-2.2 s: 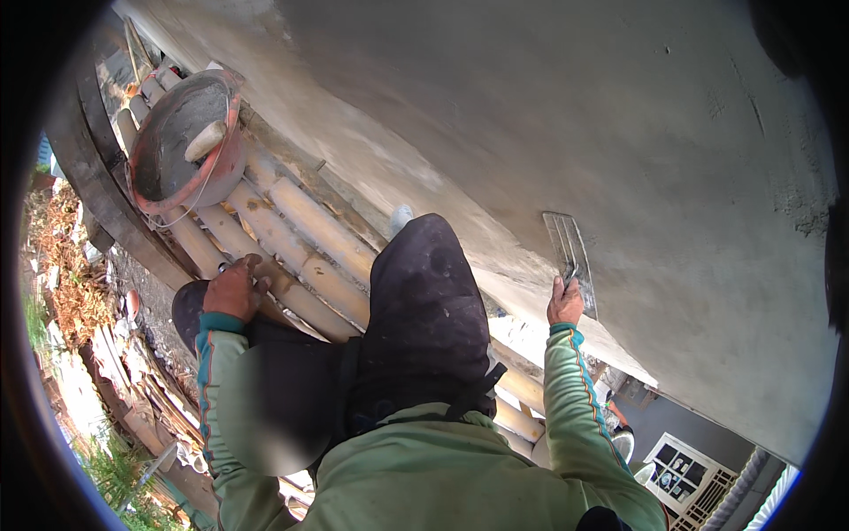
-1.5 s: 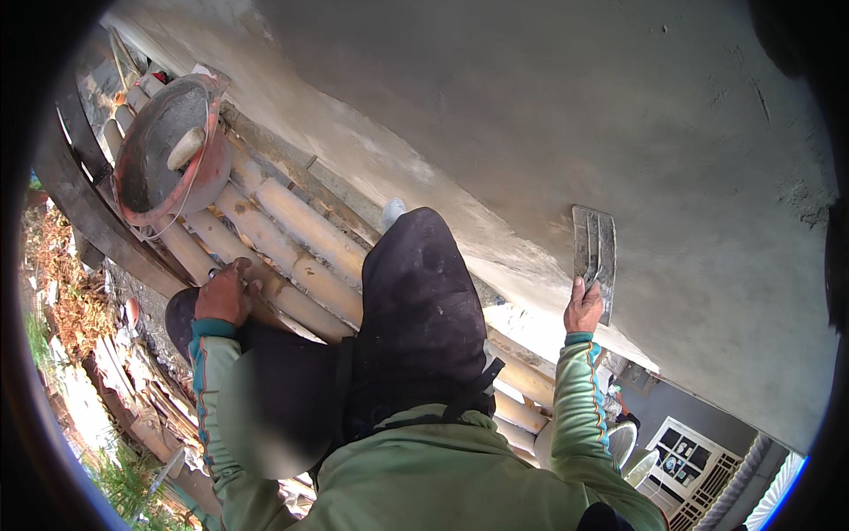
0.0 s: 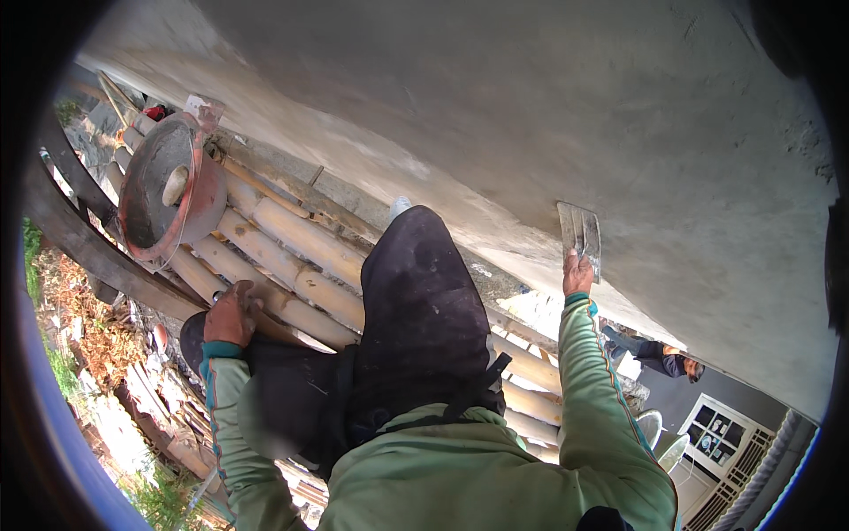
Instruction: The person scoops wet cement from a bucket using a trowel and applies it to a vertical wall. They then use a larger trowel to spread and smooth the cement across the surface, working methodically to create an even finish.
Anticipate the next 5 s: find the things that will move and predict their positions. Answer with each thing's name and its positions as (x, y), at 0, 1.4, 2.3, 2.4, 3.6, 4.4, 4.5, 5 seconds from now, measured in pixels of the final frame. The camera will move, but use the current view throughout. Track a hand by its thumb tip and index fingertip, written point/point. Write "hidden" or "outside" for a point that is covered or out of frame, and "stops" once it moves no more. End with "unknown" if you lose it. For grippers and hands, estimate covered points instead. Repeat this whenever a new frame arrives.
large rectangular steel trowel: (580, 242) (611, 247) (725, 314) (634, 300) (583, 257) (707, 281) (642, 269) (596, 281)
small cement trowel: (265, 321) (289, 297) (278, 323) (281, 324) stops
left hand: (254, 306)/(247, 288) (271, 293)/(265, 268) (272, 297)/(267, 277) (274, 299)/(269, 279) (276, 304)/(270, 286) stops
right hand: (571, 250)/(569, 262) (601, 260)/(608, 256) (705, 358)/(710, 347) (630, 325)/(636, 328) (575, 270)/(585, 271) (685, 306)/(687, 313) (639, 293)/(641, 303) (588, 296)/(594, 305)

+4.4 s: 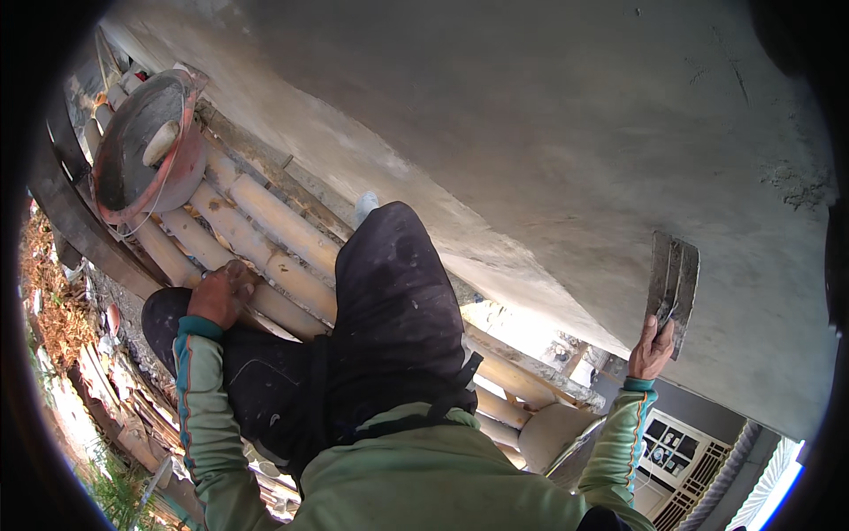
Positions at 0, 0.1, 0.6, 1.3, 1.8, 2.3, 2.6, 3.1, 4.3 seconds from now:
large rectangular steel trowel: (671, 292) (609, 278) (560, 289) (551, 252) (548, 270) (556, 299) (568, 260) (554, 256) (565, 307)
right hand: (650, 313)/(650, 320) (606, 300)/(606, 310) (552, 303)/(556, 311) (540, 266)/(544, 274) (537, 277)/(545, 284) (545, 305)/(554, 310) (556, 276)/(562, 285) (545, 264)/(551, 273) (554, 316)/(557, 326)

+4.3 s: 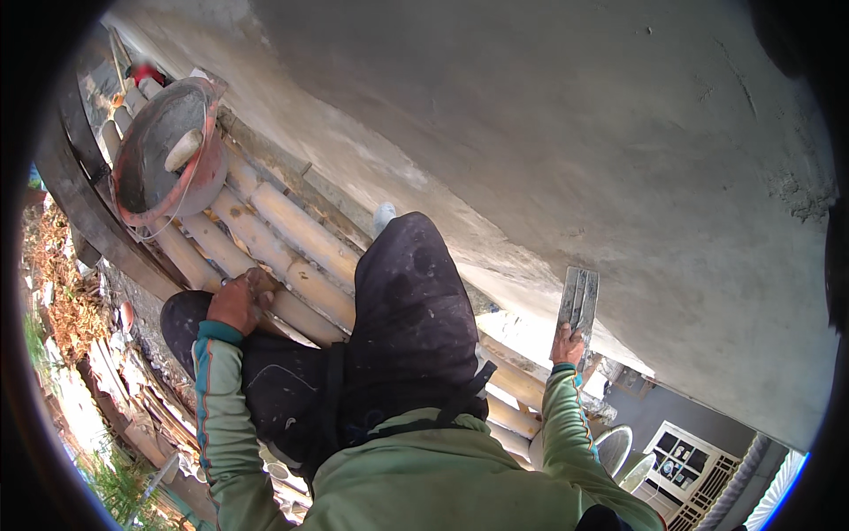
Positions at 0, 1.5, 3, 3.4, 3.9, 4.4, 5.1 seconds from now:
large rectangular steel trowel: (576, 315) (577, 291) (579, 289) (629, 276) (587, 270) (599, 282) (618, 268)
right hand: (565, 324)/(568, 333) (570, 303)/(568, 313) (565, 308)/(580, 302) (618, 291)/(629, 293) (580, 289)/(592, 284) (591, 298)/(601, 301) (610, 285)/(618, 292)

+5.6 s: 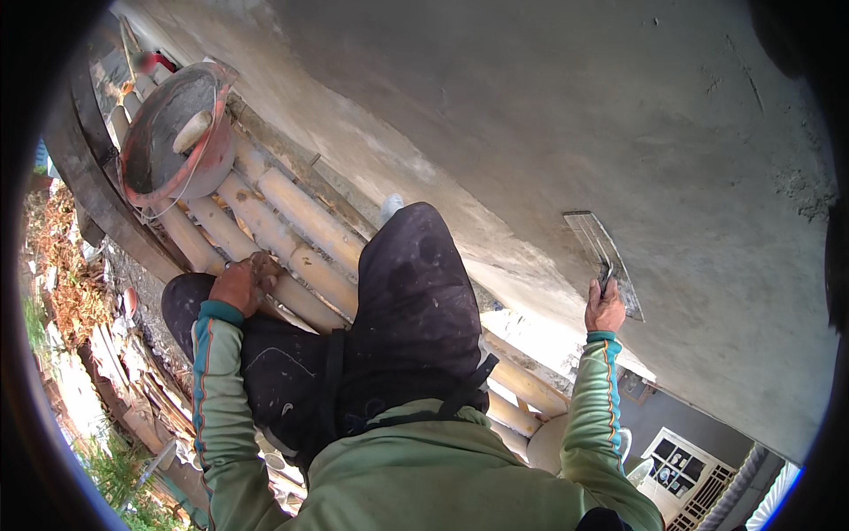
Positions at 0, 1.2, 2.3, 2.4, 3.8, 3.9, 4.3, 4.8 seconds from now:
large rectangular steel trowel: (605, 264) (579, 259) (580, 293) (577, 290) (595, 305) (592, 302) (576, 291) (571, 294)
right hand: (595, 281)/(604, 285) (566, 275)/(578, 281) (568, 304)/(579, 308) (566, 302)/(576, 306) (584, 312)/(593, 319) (580, 310)/(588, 316) (567, 298)/(577, 303) (555, 299)/(565, 303)

